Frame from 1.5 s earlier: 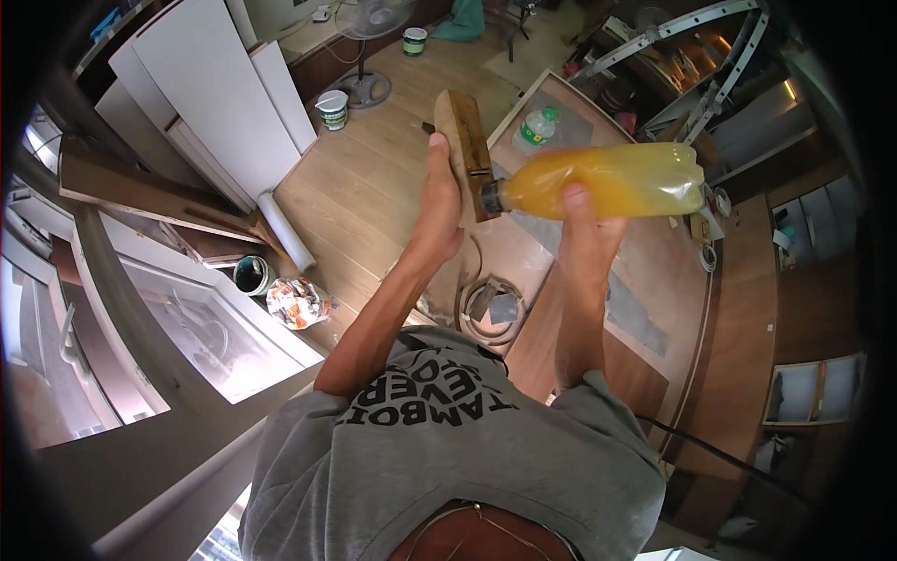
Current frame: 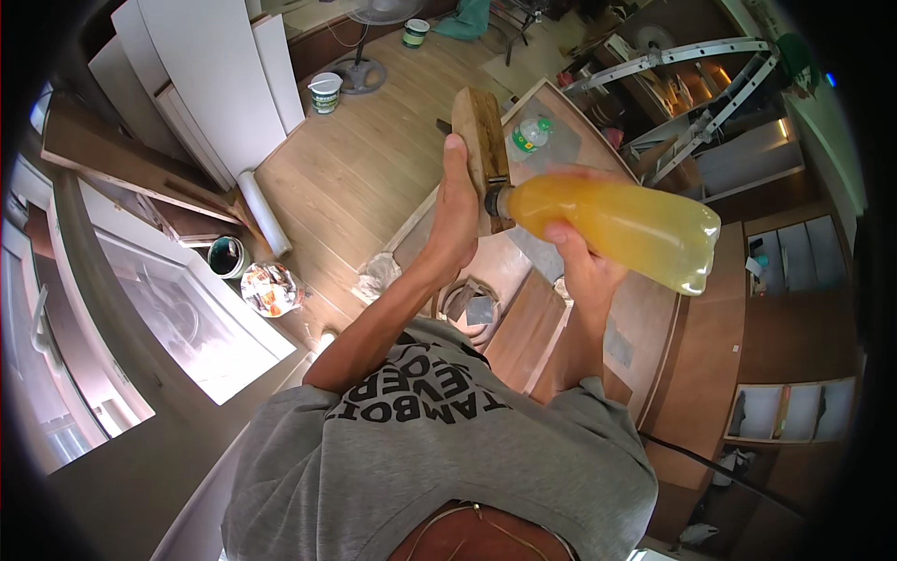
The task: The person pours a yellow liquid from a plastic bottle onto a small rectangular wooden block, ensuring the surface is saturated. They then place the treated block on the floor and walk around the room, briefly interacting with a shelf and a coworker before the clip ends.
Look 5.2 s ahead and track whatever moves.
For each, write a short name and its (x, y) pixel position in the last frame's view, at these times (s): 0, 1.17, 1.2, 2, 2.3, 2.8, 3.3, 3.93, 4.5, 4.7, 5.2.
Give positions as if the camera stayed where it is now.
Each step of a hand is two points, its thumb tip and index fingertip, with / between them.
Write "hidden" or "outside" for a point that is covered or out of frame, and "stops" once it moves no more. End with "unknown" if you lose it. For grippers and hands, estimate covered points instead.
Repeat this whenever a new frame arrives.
plastic bottle of yellow liquid: (611, 224) (661, 193) (663, 194) (499, 279) (444, 294) (448, 254) stops
small wooden block (hand plane): (484, 158) (503, 224) (504, 225) (397, 251) (409, 283) (420, 292) (422, 289) (414, 276) (417, 258) (419, 257) (428, 259)
left hand: (452, 136)/(495, 140) (471, 191)/(521, 220) (472, 193)/(521, 221) (389, 241)/(421, 249) (399, 273)/(425, 284) (410, 289)/(430, 297) (411, 285)/(430, 295) (403, 271)/(419, 277) (411, 254)/(417, 258) (413, 254)/(418, 259) (418, 259)/(431, 267)
right hand: (537, 228)/(564, 191) (592, 169)/(600, 152) (593, 170)/(601, 153) (499, 275)/(489, 277) (448, 292)/(437, 295) (450, 253)/(440, 254) (451, 249)/(443, 247) (456, 283)/(441, 287) (435, 306)/(425, 312) (432, 307)/(430, 310) (420, 279)/(433, 277)

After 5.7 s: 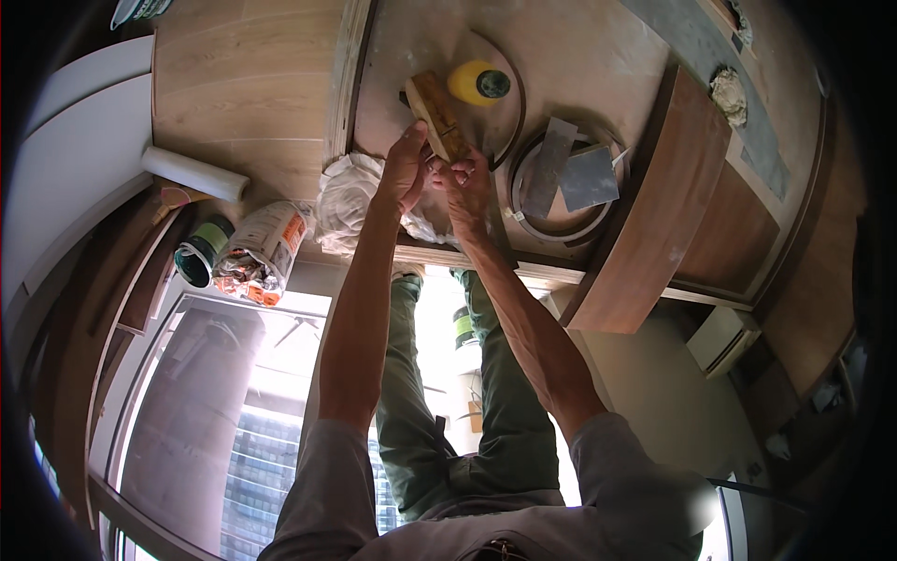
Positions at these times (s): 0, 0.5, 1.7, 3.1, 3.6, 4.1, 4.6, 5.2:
left hand: (419, 126)/(437, 126) (425, 132)/(428, 131) (539, 335)/(541, 322) (566, 321)/(552, 297) (500, 354)/(485, 336) (398, 323)/(388, 305) (369, 353)/(368, 336) (420, 392)/(413, 362)
right hand: (439, 166)/(458, 147) (438, 164)/(456, 149) (592, 325)/(598, 326) (623, 321)/(629, 312) (581, 367)/(596, 354) (541, 365)/(561, 346) (548, 347)/(555, 337) (568, 384)/(567, 372)

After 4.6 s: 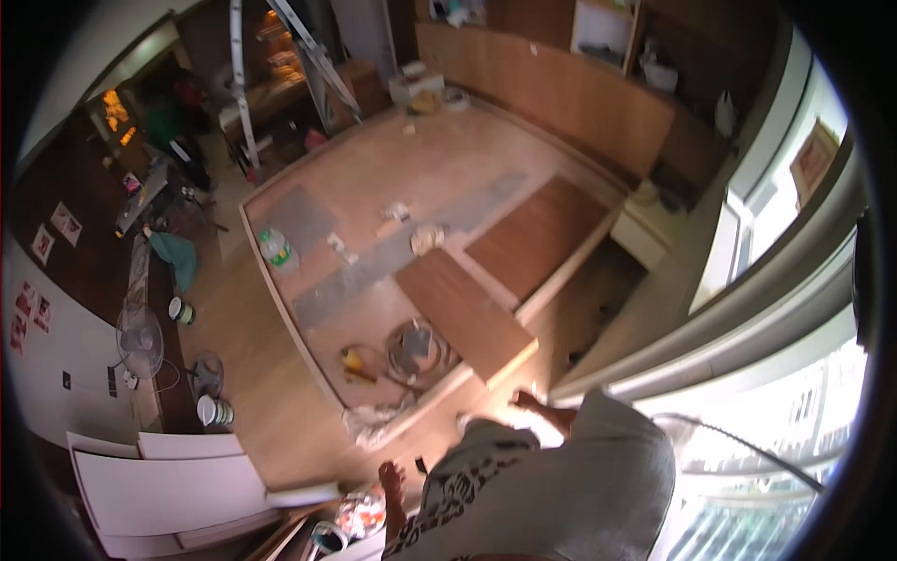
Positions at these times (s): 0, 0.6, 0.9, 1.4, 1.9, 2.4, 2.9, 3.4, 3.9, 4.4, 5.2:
left hand: (384, 472)/(385, 471) (397, 457)/(399, 459) (383, 478)/(387, 481) (331, 520)/(339, 520) (280, 538)/(289, 536) (237, 477)/(246, 478) (177, 372)/(183, 375) (169, 250)/(172, 253) (235, 191)/(241, 192) (239, 155)/(241, 158) (330, 96)/(331, 100)
right hand: (493, 411)/(497, 405) (530, 405)/(533, 403) (515, 396)/(518, 395) (428, 396)/(429, 395) (307, 431)/(310, 427) (288, 405)/(291, 405) (235, 309)/(241, 308) (242, 284)/(249, 285) (279, 194)/(284, 194) (301, 121)/(306, 122) (359, 95)/(365, 97)

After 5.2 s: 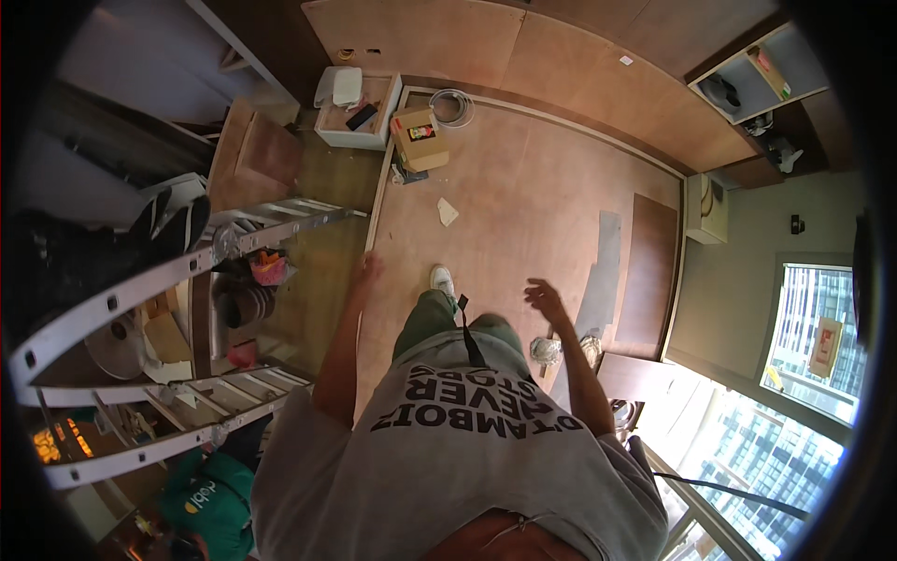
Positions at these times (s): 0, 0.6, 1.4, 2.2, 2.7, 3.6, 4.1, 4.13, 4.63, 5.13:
left hand: (372, 263)/(375, 264) (401, 251)/(404, 257) (413, 133)/(415, 142) (422, 158)/(424, 168) (398, 135)/(401, 144) outside outside outside outside outside
right hand: (528, 296)/(526, 283) (554, 140)/(549, 136) (497, 50)/(493, 50) outside outside (464, 11)/(467, 10) (472, 31)/(474, 32) (472, 31)/(474, 32) (481, 30)/(481, 30) (482, 16)/(481, 17)

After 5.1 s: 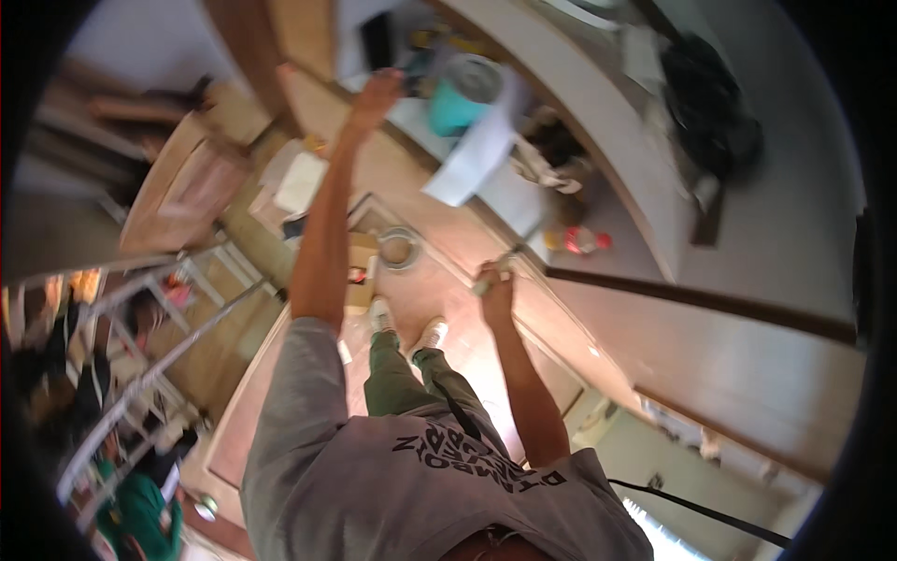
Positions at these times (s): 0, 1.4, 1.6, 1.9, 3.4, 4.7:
claw hammer with teal grip: (416, 77) (415, 378) (445, 359) (427, 377) (452, 427) (516, 463)
left hand: (399, 78)/(399, 74) (425, 410)/(421, 394) (323, 406)/(319, 396) (233, 439)/(241, 433) (352, 473)/(343, 465) (524, 466)/(512, 467)
right hand: (491, 269)/(490, 265) (405, 361)/(400, 366) (423, 351)/(426, 354) (420, 373)/(423, 375) (446, 423)/(449, 426) (503, 459)/(499, 457)

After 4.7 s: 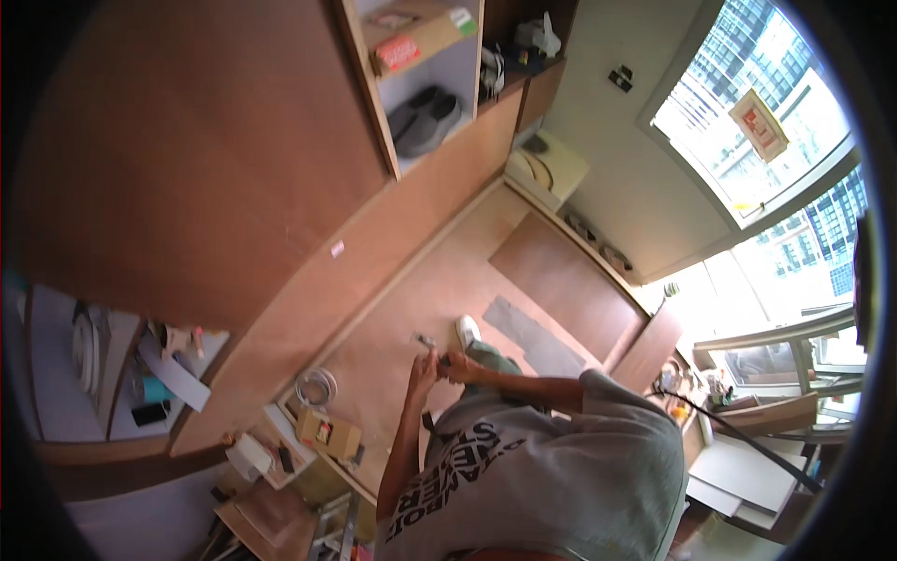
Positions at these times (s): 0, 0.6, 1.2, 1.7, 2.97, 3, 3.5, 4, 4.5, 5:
claw hammer with teal grip: (437, 355) (439, 251) (536, 220) (561, 194) (565, 102) (567, 96) (558, 17) outside outside hidden
left hand: (434, 350)/(440, 363) (432, 243)/(432, 254) (506, 116)/(506, 118) outside outside outside (548, 16)/(557, 18) (544, 19)/(560, 21) (537, 16)/(559, 22) (560, 5)/(568, 15)
right hand: (437, 366)/(443, 366) (435, 260)/(438, 258) (532, 227)/(532, 234) (550, 198)/(552, 199) (556, 107)/(557, 111) (557, 100)/(558, 104) (562, 29)/(557, 29) outside outside (561, 0)/outside

